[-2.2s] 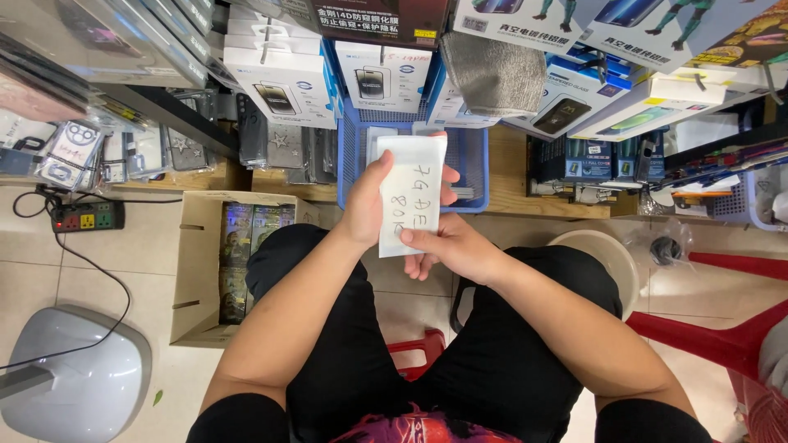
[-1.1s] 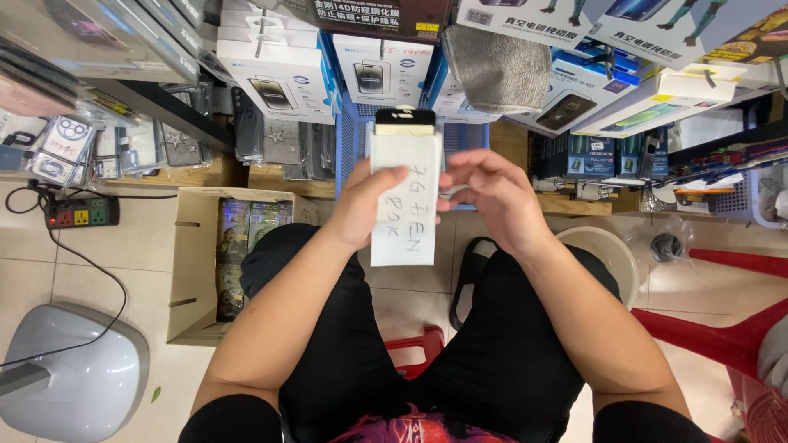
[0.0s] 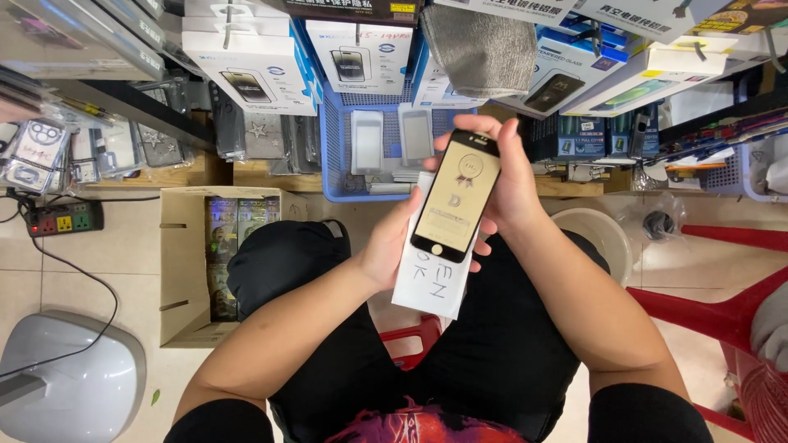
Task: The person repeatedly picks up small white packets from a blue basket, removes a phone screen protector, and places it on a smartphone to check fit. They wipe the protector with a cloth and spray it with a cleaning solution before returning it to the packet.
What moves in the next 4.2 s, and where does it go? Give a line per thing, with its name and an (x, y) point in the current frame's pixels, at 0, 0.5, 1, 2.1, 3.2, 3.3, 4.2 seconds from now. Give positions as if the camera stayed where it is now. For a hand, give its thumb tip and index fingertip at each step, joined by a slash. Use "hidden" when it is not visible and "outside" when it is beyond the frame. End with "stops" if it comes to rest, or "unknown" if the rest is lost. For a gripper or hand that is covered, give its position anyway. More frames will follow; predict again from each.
white packet with handwriting: (437, 249) (423, 226) (398, 204) (382, 193) (362, 183) (362, 185) (394, 207)
black-edged screen protector with gold backing: (457, 196) (424, 228) (401, 207) (383, 196) (366, 190) (369, 191) (401, 217)
left hand: (423, 188)/(483, 205) (404, 168)/(462, 191) (376, 154)/(426, 153) (348, 143)/(405, 148) (324, 137)/(400, 146) (324, 131)/(401, 141) (382, 154)/(435, 167)
right hand: (515, 121)/(459, 122) (466, 146)/(415, 152) (430, 199)/(410, 137) (411, 240)/(389, 163) (379, 316)/(341, 267) (381, 311)/(342, 263) (428, 229)/(409, 148)

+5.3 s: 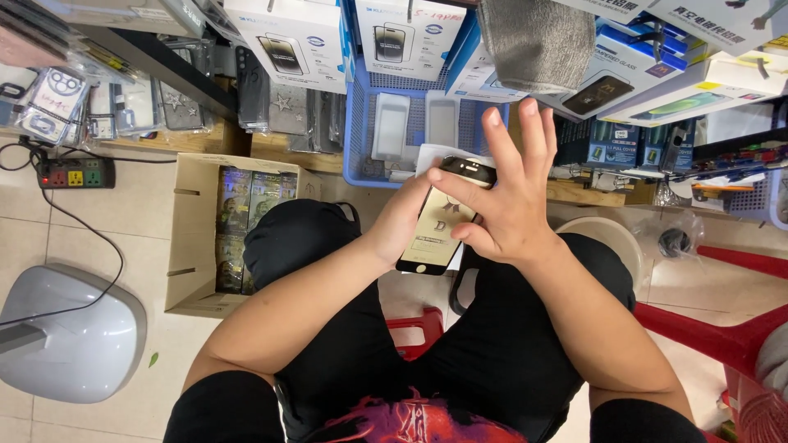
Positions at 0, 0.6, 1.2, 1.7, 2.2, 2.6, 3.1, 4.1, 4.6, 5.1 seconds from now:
white packet with handwriting: (443, 209) (447, 212) (431, 193) (420, 184) (371, 145) (364, 139) (358, 140) (374, 151) (408, 174) (449, 180)
black-edged screen protector with gold backing: (445, 217) (450, 218) (435, 195) (425, 190) (377, 148) (370, 139) (372, 140) (394, 151) (436, 186) (465, 176)
left hand: (434, 166)/(470, 184) (434, 171)/(474, 186) (405, 137)/(468, 157) (398, 130)/(447, 142) (326, 92)/(399, 93) (314, 99)/(371, 84) (304, 86)/(377, 77) (345, 99)/(372, 77) (435, 162)/(442, 112) (485, 236)/(478, 131)
right hand: (450, 244)/(423, 177) (465, 233)/(448, 153) (470, 208)/(473, 123) (462, 223)/(459, 132) (442, 261)/(415, 184) (428, 277)/(398, 209) (436, 261)/(412, 193) (423, 283)/(402, 221) (449, 253)/(420, 195) (500, 232)/(477, 154)

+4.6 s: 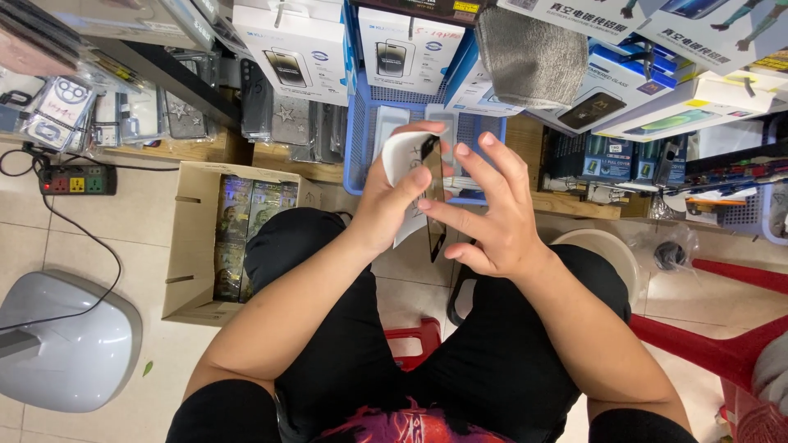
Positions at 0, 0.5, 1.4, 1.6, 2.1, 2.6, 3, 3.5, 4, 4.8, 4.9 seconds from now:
white packet with handwriting: (408, 185) (447, 190) (409, 177) (412, 179) (417, 183) (418, 183) (421, 185) (432, 170) (444, 183) (449, 213) (451, 213)
black-edged screen protector with gold backing: (435, 197) (463, 187) (512, 186) (513, 188) (512, 186) (512, 184) (512, 185) (519, 184) (544, 156) (473, 166) hidden
left hand: (434, 173)/(440, 126) (481, 246)/(475, 144) (403, 143)/(435, 126) (403, 140)/(442, 139) (415, 141)/(448, 146) (417, 144)/(444, 149) (427, 151)/(433, 163) (437, 163)/(428, 169) (443, 173)/(453, 174) (469, 184)/(468, 193) (470, 184)/(468, 194)
right hand: (447, 262)/(419, 205) (496, 242)/(474, 166) (575, 145)/(508, 111) (577, 152)/(504, 119) (576, 154)/(506, 119) (574, 145)/(505, 115) (575, 148)/(503, 118) (581, 172)/(537, 111) (604, 144)/(594, 118) (486, 186)/(477, 155) (481, 188)/(468, 163)

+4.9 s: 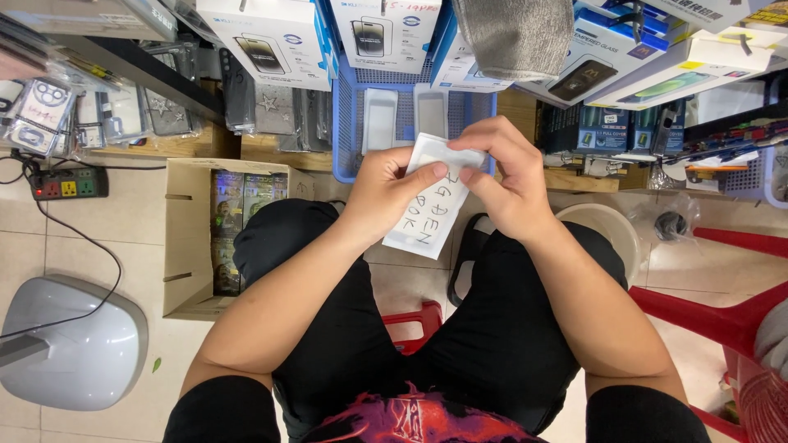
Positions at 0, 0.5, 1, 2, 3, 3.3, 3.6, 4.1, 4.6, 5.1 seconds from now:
white packet with handwriting: (433, 196) (427, 185) (395, 174) (430, 198) (409, 125) (383, 99) (381, 113) (379, 119) stops
left hand: (451, 164)/(450, 174) (437, 150)/(434, 164) (326, 90)/(363, 99) (434, 148)/(426, 175) (335, 83)/(337, 75) (387, 118)/(391, 115) (374, 103)/(376, 102) (377, 98)/(378, 98) (383, 102)/(383, 104) (423, 148)/(426, 136)
right hand: (463, 167)/(448, 141) (454, 163)/(457, 126) (398, 227)/(404, 249) (449, 151)/(445, 169) (422, 145)/(429, 151) (395, 134)/(397, 141) (397, 137)/(398, 144) (395, 136)/(400, 142) (427, 130)/(451, 119) (444, 108)/(451, 110)

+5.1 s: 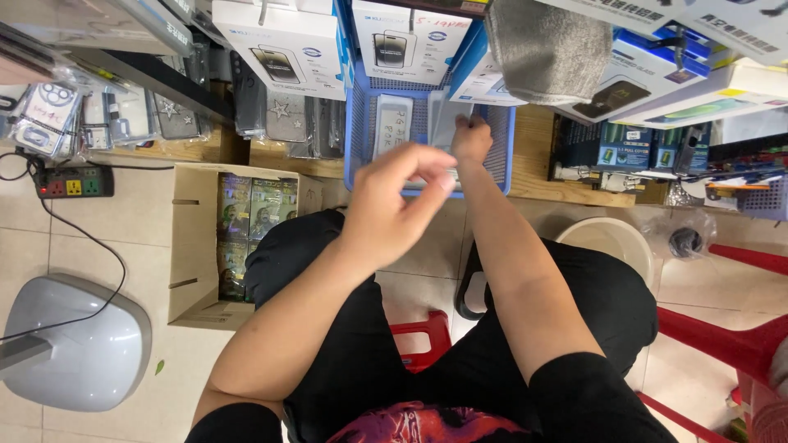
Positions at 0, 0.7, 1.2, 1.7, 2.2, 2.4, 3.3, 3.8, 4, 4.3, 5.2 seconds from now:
plain white packet: (451, 124) (441, 243) (552, 206) (592, 184) (471, 237) (456, 229) (447, 247) (515, 336) (513, 325) (512, 341) (472, 279)
black-edged screen protector with gold backing: hidden hidden hidden hidden hidden hidden (428, 116) (512, 211) (521, 212) (577, 184) (463, 251)
right hand: (461, 116)/(468, 118) (450, 209)/(447, 227) (555, 184)/(524, 193) (569, 185)/(548, 186) (465, 227)/(457, 230) (441, 247)/(429, 261) (496, 204)/(479, 201) (555, 222)/(493, 180) (568, 206)/(502, 172) (682, 132)/(613, 105) (533, 177)/(478, 155)

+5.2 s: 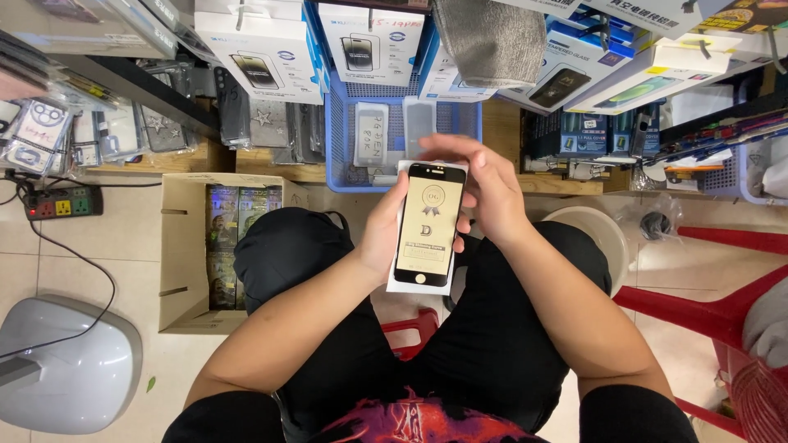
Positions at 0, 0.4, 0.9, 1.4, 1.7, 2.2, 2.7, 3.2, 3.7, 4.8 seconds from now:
plain white packet: (426, 229) (409, 212) (406, 211) (404, 208) (403, 209) (403, 207) (381, 191) (372, 185) (392, 202) (395, 204)
black-edged screen protector with gold backing: (430, 224) (412, 209) (410, 213) (409, 211) (410, 213) (408, 210) (386, 192) (377, 187) (398, 206) (401, 208)
left hand: (403, 166)/(470, 195) (382, 158)/(446, 169) (391, 153)/(416, 179) (383, 155)/(419, 176) (390, 156)/(429, 178) (384, 154)/(435, 160) (347, 136)/(412, 147) (331, 132)/(404, 141) (368, 144)/(427, 150) (366, 147)/(434, 155)
right hand: (479, 149)/(435, 138) (451, 203)/(434, 134) (433, 219)/(418, 150) (432, 227)/(412, 160) (440, 212)/(428, 142) (429, 219)/(418, 149) (404, 273)/(377, 206) (408, 276)/(380, 211) (403, 261)/(378, 191) (411, 271)/(375, 214)

